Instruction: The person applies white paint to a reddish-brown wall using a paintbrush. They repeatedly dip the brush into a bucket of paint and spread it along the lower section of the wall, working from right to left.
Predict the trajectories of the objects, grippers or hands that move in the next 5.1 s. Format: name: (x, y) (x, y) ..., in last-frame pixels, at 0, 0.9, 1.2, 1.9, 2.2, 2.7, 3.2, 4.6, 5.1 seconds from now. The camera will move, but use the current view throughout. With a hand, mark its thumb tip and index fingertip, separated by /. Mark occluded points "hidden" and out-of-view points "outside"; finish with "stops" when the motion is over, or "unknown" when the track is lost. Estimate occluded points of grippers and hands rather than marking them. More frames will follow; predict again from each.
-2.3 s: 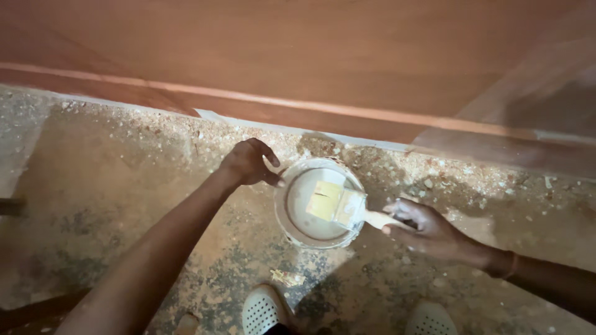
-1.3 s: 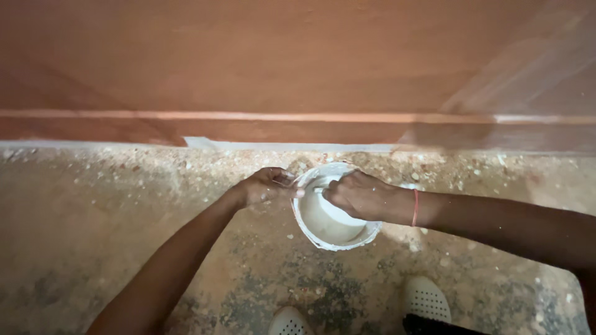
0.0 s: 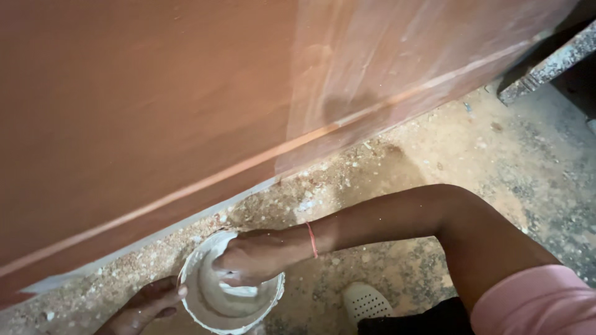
paintbrush with yellow bristles and pale handle: (237, 288) (239, 293) (240, 295) (221, 292) (221, 266) (213, 273) (216, 293) (252, 253) (288, 225)
left hand: (182, 289)/(185, 282) (177, 289)/(178, 278) (177, 291)/(180, 279) (173, 297)/(177, 285) (174, 296)/(175, 283) (173, 298)/(177, 285) (173, 294)/(175, 286) (176, 293)/(183, 288) (181, 290)/(186, 282)
right hand: (228, 284)/(233, 272) (234, 276)/(231, 267) (235, 297)/(237, 285) (219, 282)/(223, 272) (230, 278)/(230, 269) (226, 267)/(218, 259) (213, 286)/(222, 274) (268, 236)/(261, 236) (307, 207)/(305, 210)

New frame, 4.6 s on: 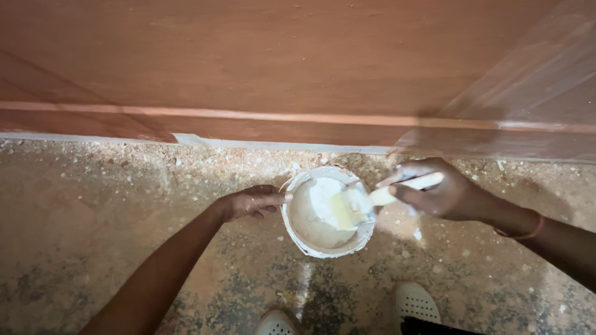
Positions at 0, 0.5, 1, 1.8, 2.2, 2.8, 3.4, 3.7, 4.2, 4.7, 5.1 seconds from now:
paintbrush with yellow bristles and pale handle: (369, 200) (414, 194) (401, 203) (401, 198) (426, 206) outside hidden hidden hidden hidden hidden
left hand: (288, 196)/(283, 197) (290, 196)/(287, 195) (285, 193)/(287, 188) (289, 205)/(284, 190) (303, 208)/(289, 178) outside unknown
right hand: (394, 193)/(383, 190) (446, 188)/(438, 191) (461, 175)/(434, 195) (429, 186)/(417, 189) (448, 191)/(436, 192) outside unknown

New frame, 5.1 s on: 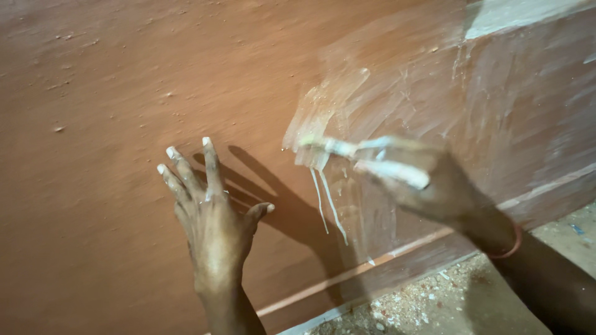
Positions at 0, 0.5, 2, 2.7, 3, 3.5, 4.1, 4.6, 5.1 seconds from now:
paintbrush with yellow bristles and pale handle: (355, 152) (332, 170) (343, 124) (384, 86) (319, 156) (386, 110) (344, 213) (342, 170) (357, 191)
left hand: (270, 213)/(204, 138) (272, 214)/(206, 137) (269, 213)/(206, 139) (269, 212)/(204, 139) (270, 211)/(206, 139) (266, 216)/(205, 145) (267, 214)/(205, 144) (267, 216)/(206, 146) (268, 217)/(214, 149)
right hand: (370, 169)/(362, 167) (345, 203)/(336, 191) (347, 163)/(340, 147) (386, 117)/(387, 102) (331, 184)/(313, 168) (394, 137)/(392, 132) (370, 240)/(340, 224) (362, 209)/(348, 191) (382, 212)/(359, 203)

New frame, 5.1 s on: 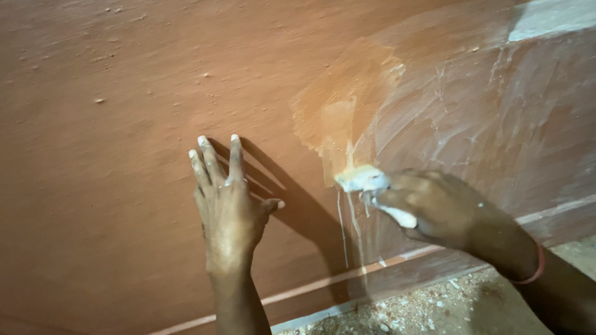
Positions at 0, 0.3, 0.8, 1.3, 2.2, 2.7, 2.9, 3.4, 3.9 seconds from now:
paintbrush with yellow bristles and pale handle: (372, 187) (391, 151) (380, 197) (386, 161) (375, 164) (359, 183) (354, 200) (348, 159) (347, 170)
left hand: (281, 206)/(232, 134) (279, 206)/(231, 135) (278, 203)/(229, 135) (280, 200)/(230, 138) (279, 191)/(229, 136) stops
right hand: (396, 210)/(373, 199) (412, 185)/(405, 175) (405, 228)/(391, 199) (397, 184)/(387, 173) (395, 190)/(383, 180) (382, 199)/(359, 196) (381, 213)/(353, 212) (362, 181)/(348, 175) (351, 202)/(340, 183)

